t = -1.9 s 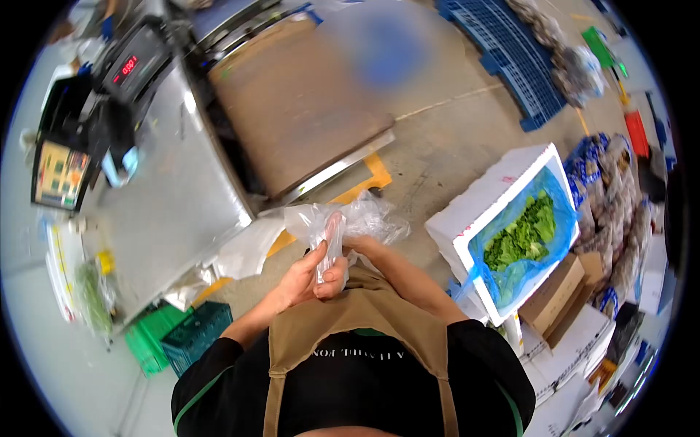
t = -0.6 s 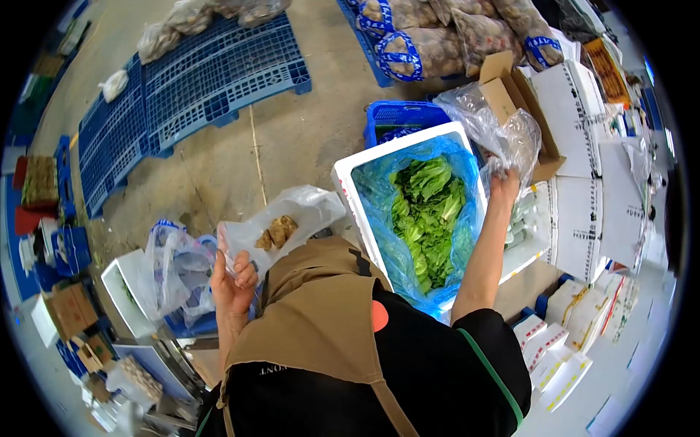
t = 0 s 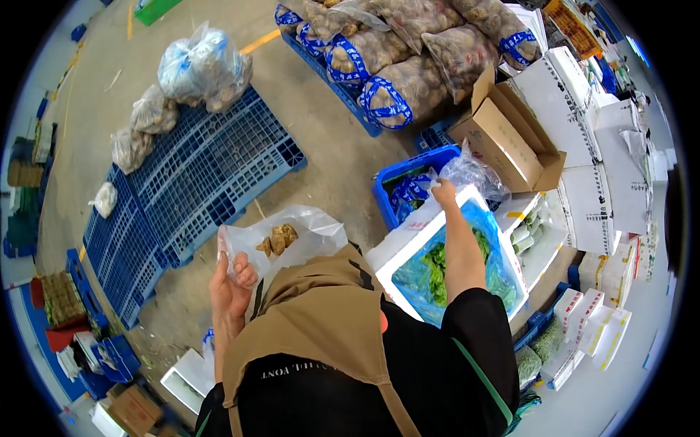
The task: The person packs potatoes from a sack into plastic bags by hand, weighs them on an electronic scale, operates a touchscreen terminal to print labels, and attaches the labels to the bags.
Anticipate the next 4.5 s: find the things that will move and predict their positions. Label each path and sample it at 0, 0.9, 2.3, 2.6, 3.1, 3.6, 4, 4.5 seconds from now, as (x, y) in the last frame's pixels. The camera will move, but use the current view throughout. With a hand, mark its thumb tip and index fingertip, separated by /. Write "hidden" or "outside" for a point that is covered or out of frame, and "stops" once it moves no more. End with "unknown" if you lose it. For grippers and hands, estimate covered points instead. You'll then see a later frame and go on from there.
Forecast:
translucent plastic bag of potatoes: (282, 238) (340, 13) outside outside outside outside stops
clear crinkled plastic sheet: (472, 175) (435, 191) (435, 191) (435, 191) (435, 191) hidden hidden hidden
left hand: (222, 254)/(224, 232) outside outside outside outside outside stops
right hand: (435, 187)/(435, 180) (356, 40)/(353, 34) outside (353, 7)/(346, 14) (366, 1)/(369, 3) outside outside outside

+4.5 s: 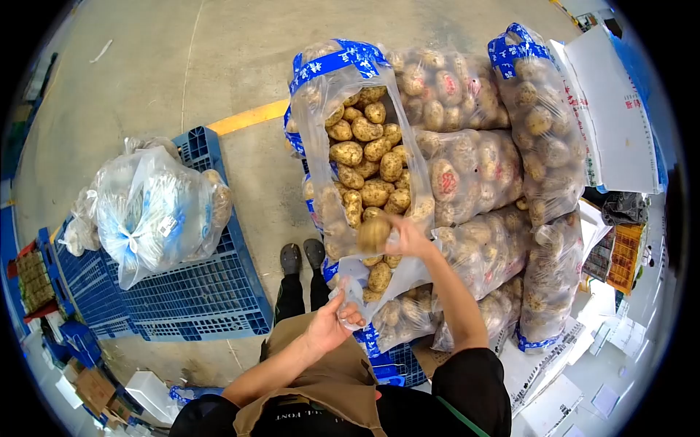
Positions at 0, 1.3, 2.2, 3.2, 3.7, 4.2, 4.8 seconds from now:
translucent plastic bag of potatoes: (378, 279) (375, 280) (377, 277) (373, 282) (369, 287) (377, 287) (365, 288)
yellow-brown potato: (375, 193) (361, 212) hidden hidden hidden hidden hidden
yellow-brown potato: hidden hidden hidden (371, 213) (372, 212) (383, 294) hidden
left hand: (340, 292)/(348, 280) (347, 300)/(358, 298) (348, 291)/(357, 288) (354, 300)/(360, 298) (348, 303)/(352, 302) (358, 305)/(362, 300) (351, 305)/(354, 298)
right hand: (380, 251)/(377, 215) (364, 215)/(373, 199) (397, 211)/(395, 193) (370, 221)/(374, 208) (367, 219)/(377, 208) (394, 266)/(390, 252) (396, 197)/(402, 184)

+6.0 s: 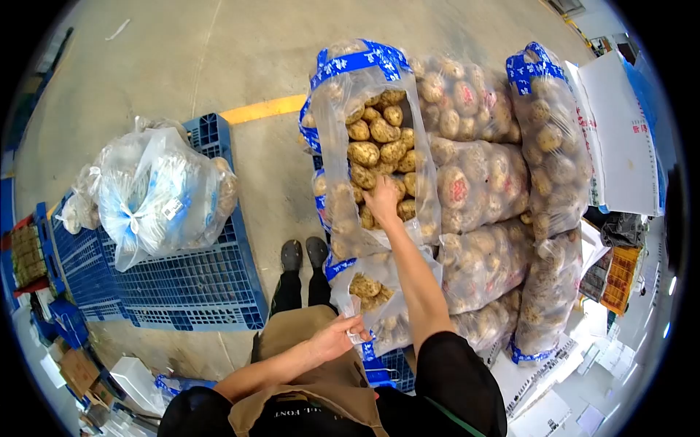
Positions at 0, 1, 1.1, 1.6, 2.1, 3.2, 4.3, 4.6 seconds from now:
translucent plastic bag of potatoes: (372, 290) (362, 289) (366, 291) (386, 303) (355, 347) outside outside outside
yellow-brown potato: (384, 131) (375, 149) (379, 164) hidden hidden hidden hidden hidden
left hand: (357, 315)/(358, 316) (342, 307)/(344, 307) (341, 307)/(340, 311) (366, 335)/(368, 327) (334, 379)/(328, 385) outside outside outside
right hand: (365, 191)/(378, 175) (380, 139)/(375, 141) (401, 169)/(391, 158) (409, 298)/(415, 283) (404, 293)/(410, 279) outside outside outside

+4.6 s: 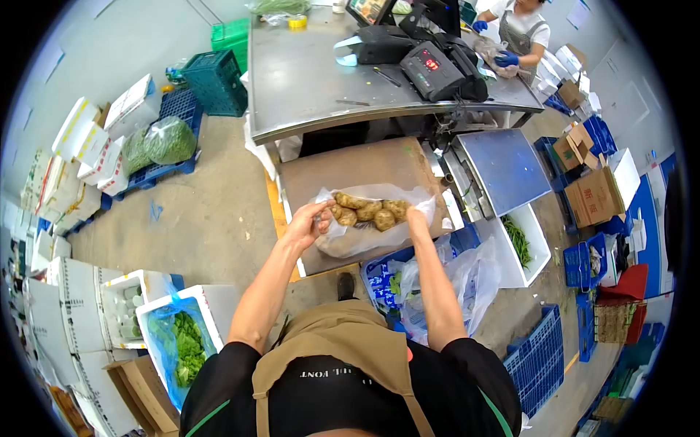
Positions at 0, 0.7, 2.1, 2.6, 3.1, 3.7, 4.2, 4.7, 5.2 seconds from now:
translucent plastic bag of potatoes: (370, 216) (367, 213) (351, 216) (353, 216) (351, 212) (352, 223) stops
large oval potato: hidden hidden hidden hidden (338, 222) (317, 213) (189, 272) (139, 307) (129, 346)
oblong potato: hidden hidden hidden hidden hidden (300, 228) (171, 271) (124, 298) (117, 330)
left hand: (324, 201)/(334, 204) (340, 193)/(352, 205) (300, 180)/(301, 197) (311, 188)/(312, 199) (308, 187)/(304, 194) (295, 182)/(293, 198) (230, 256)/(229, 257) (171, 312)/(174, 311) (167, 360)/(170, 357)
right hand: (411, 201)/(423, 197) (370, 232)/(370, 224) (323, 219)/(323, 211) (320, 218)/(333, 220) (319, 223)/(329, 217) (289, 219)/(319, 229) (159, 267)/(183, 277) (116, 294)/(132, 306) (110, 324)/(123, 337)

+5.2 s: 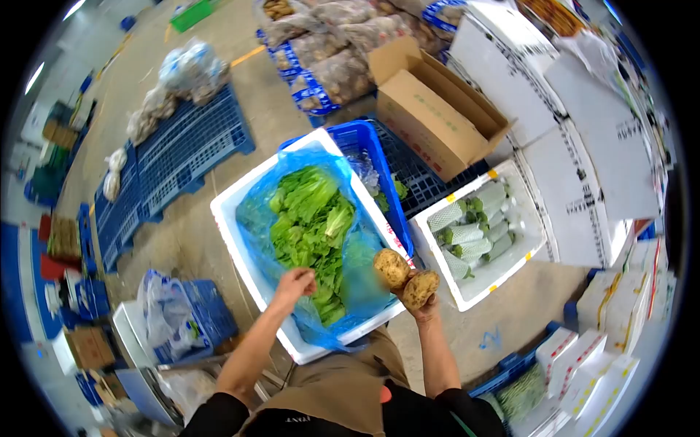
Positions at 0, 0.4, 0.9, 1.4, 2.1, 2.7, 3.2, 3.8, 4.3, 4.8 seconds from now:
clear crinkled plastic sheet: (364, 175) (364, 175) (364, 175) (367, 165) (371, 160) (273, 236) outside outside outside outside
large oval potato: (390, 269) (433, 271) (458, 280) (454, 247) (460, 239) (316, 205) outside outside stops
oblong potato: (420, 290) (462, 281) (482, 281) (483, 249) (487, 244) (377, 195) outside outside outside outside
left hand: (311, 273)/(314, 274) (382, 146)/(381, 146) (360, 181)/(360, 173) (366, 162)/(366, 161) (360, 145)/(357, 147) (273, 349)/(222, 310) outside outside outside outside
right hand: (434, 300)/(413, 274) (457, 270)/(452, 268) (481, 269)/(474, 270) (479, 242)/(472, 240) (487, 229)/(477, 233) (357, 199)/(341, 208) outside outside outside (208, 419)/(209, 418)

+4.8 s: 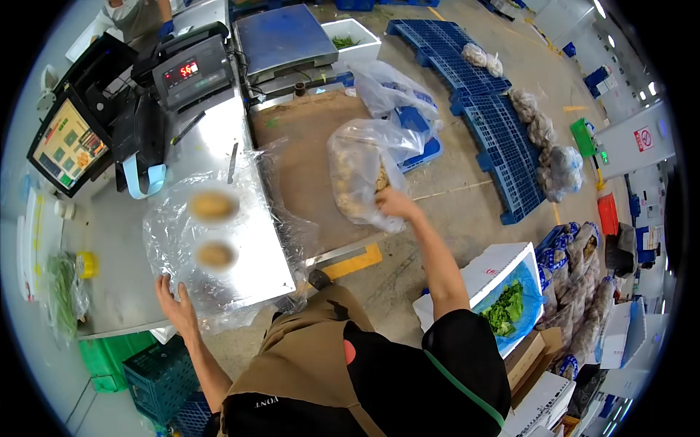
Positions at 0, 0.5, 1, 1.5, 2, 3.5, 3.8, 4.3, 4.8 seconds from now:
plump potato: hidden hidden hidden (368, 175) (227, 247) (78, 269) hidden hidden hidden
left hand: (179, 286)/(167, 275) (201, 300)/(187, 290) (213, 298)/(199, 287) (208, 302)/(195, 294) (191, 295)/(179, 287) (86, 234)/(86, 232) stops
right hand: (381, 207)/(375, 204) (366, 177)/(367, 170) (332, 167)/(339, 149) (369, 185)/(382, 168) (243, 253)/(243, 220) (70, 205)/(64, 196) (56, 196)/(51, 187) (61, 195)/(57, 185) (87, 236)/(83, 228)

